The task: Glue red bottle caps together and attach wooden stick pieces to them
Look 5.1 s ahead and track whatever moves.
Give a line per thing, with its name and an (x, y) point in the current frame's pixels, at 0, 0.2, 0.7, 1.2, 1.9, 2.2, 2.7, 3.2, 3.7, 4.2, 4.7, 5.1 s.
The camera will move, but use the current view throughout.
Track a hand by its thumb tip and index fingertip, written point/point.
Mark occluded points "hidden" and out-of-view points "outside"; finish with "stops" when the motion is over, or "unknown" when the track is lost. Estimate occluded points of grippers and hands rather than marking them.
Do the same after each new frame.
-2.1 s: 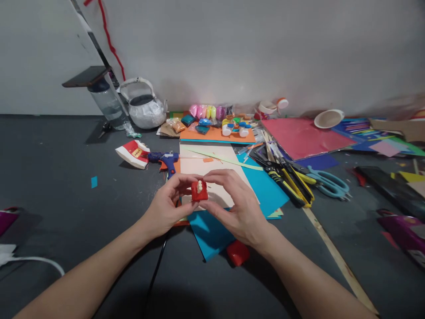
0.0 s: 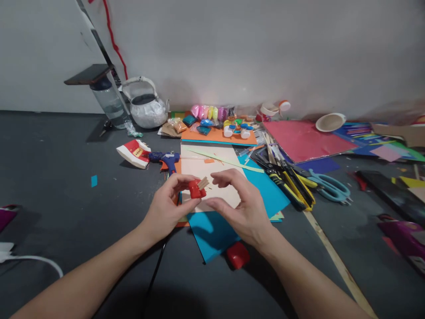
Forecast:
red bottle caps with wooden sticks: (197, 189) (200, 190) (202, 203) (200, 206) stops
left hand: (200, 198)/(196, 183) (199, 197)/(198, 182) (203, 211)/(201, 199) (204, 215)/(200, 206) (202, 214)/(197, 208) (202, 214)/(197, 208) (203, 214)/(197, 208) (202, 214)/(199, 206) stops
right hand: (204, 197)/(209, 179) (203, 200)/(204, 180) (205, 208)/(200, 198) (204, 211)/(201, 195) (200, 208)/(198, 204) (201, 207)/(198, 204) (201, 207)/(199, 205) (205, 216)/(202, 203) (205, 215)/(203, 205) (203, 216)/(203, 208) (204, 216)/(203, 206) (203, 214)/(202, 204)

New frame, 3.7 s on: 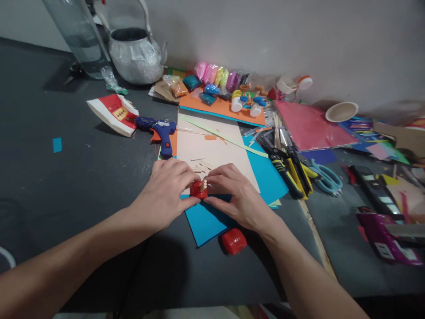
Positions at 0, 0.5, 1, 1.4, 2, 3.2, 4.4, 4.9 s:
red bottle caps with wooden sticks: (199, 189) (199, 190) (199, 190) (199, 189) (199, 188) (199, 190) (201, 188) (214, 189)
left hand: (199, 196)/(199, 184) (199, 196)/(197, 186) (199, 197)/(197, 186) (200, 196)/(198, 185) (203, 197)/(197, 186) (201, 196)/(196, 187) (200, 193)/(203, 178) (210, 194)/(213, 177)
right hand: (203, 198)/(202, 187) (202, 199)/(202, 190) (202, 199)/(202, 188) (203, 198)/(202, 186) (200, 198)/(206, 180) (213, 186)/(212, 171) (206, 198)/(205, 182) (217, 198)/(218, 178)

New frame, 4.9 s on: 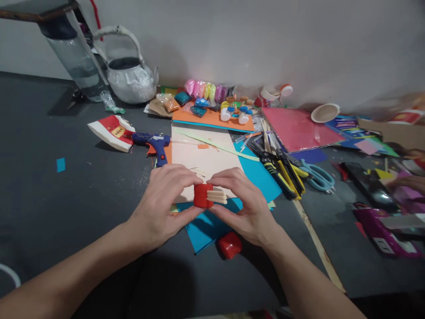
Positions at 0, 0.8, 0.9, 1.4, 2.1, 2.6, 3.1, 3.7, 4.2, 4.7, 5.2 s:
red bottle caps with wooden sticks: (204, 196) (207, 208) (207, 210) (207, 210) (202, 199) (197, 196) (194, 192) (201, 200) (206, 207) (205, 209) (198, 212)
plain joined red bottle caps: (230, 245) (230, 245) (230, 245) (230, 245) (230, 245) (231, 244) (241, 186) (253, 189) (252, 190) (243, 191) (238, 193)
right hand: (208, 204)/(207, 185) (212, 221)/(208, 191) (213, 222)/(208, 192) (209, 223)/(208, 193) (243, 185)/(239, 180) (229, 252)/(235, 246) (239, 195)/(237, 179) (248, 200)/(250, 177) (258, 197)/(248, 176) (244, 199)/(240, 179) (231, 201)/(232, 180)

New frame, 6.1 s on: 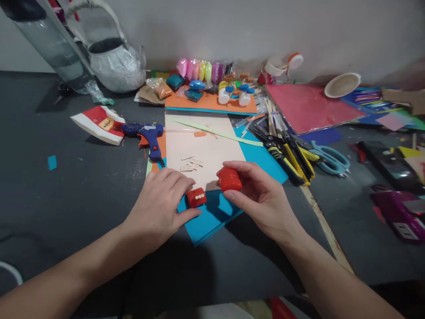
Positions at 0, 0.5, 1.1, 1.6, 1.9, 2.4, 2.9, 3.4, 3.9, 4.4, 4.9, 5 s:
red bottle caps with wooden sticks: (196, 198) (204, 214) (201, 213) (201, 212) (197, 201) (201, 203) (198, 203) (198, 203) (194, 200) (194, 201) (199, 204) (198, 204)
plain joined red bottle caps: (230, 180) (230, 180) (231, 181) (234, 181) (234, 178) (233, 185) (223, 189) (217, 197) (214, 206) (218, 196) stops
left hand: (199, 206)/(193, 187) (202, 215)/(198, 208) (203, 243)/(194, 212) (198, 214)/(198, 212) (194, 203)/(196, 198) (201, 207)/(201, 198) (201, 207)/(201, 190) (196, 199)/(197, 201) (197, 200)/(200, 194) (197, 200)/(200, 198) (199, 203)/(205, 202) (200, 203)/(204, 203)
right hand: (224, 190)/(224, 166) (224, 191)/(224, 167) (224, 190)/(224, 166) (226, 187)/(226, 165) (227, 186)/(226, 168) (224, 195)/(223, 174) (218, 197)/(219, 181) (212, 206)/(212, 187) (207, 219)/(206, 196) (214, 209)/(213, 184) (218, 207)/(221, 183) (218, 206)/(221, 182)

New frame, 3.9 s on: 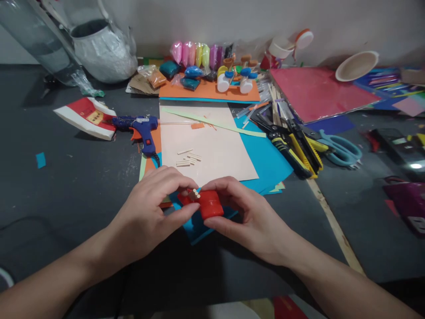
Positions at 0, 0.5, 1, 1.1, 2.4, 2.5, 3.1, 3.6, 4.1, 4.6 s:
red bottle caps with wooden sticks: (190, 198) (190, 199) (195, 201) (194, 201) (184, 193) (188, 198) (191, 194) (79, 121) hidden (7, 104)
plain joined red bottle caps: (211, 205) (216, 194) (219, 192) (219, 192) (208, 189) (211, 184) (205, 187) stops
blue hot glue gun: (140, 126) (140, 126) (140, 126) (140, 126) (140, 126) (140, 126) (140, 126) (146, 119) (140, 112) (152, 50)
left hand: (193, 197)/(197, 191) (193, 197)/(197, 195) (195, 201)/(201, 200) (196, 201)/(201, 200) (186, 185)/(189, 185) (191, 191)/(195, 193) (197, 194)/(204, 196) (67, 119)/(76, 104) unknown
right hand: (203, 219)/(202, 193) (211, 208)/(210, 180) (216, 205)/(219, 179) (216, 204)/(219, 177) (211, 194)/(205, 180) (212, 192)/(208, 177) (219, 179)/(217, 163) (154, 130)/(161, 130) (140, 127)/(148, 132) (140, 65)/(162, 87)

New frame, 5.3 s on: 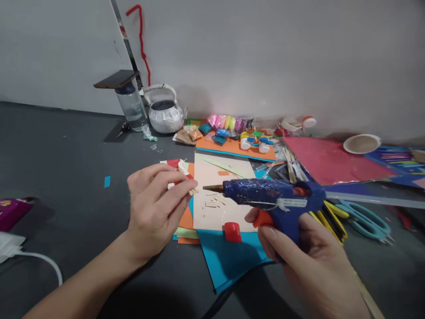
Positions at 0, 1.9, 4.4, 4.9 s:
red bottle caps with wooden sticks: (190, 191) (187, 189) (211, 224) (206, 217)
blue hot glue gun: (279, 199) (278, 242) (318, 214) (323, 212)
left hand: (185, 189)/(197, 185) (170, 184)/(188, 175) (211, 217)/(222, 221) (210, 218)/(208, 208)
right hand: (256, 221)/(261, 223) (241, 250)/(234, 242) (289, 241)/(269, 243) (292, 234)/(274, 221)

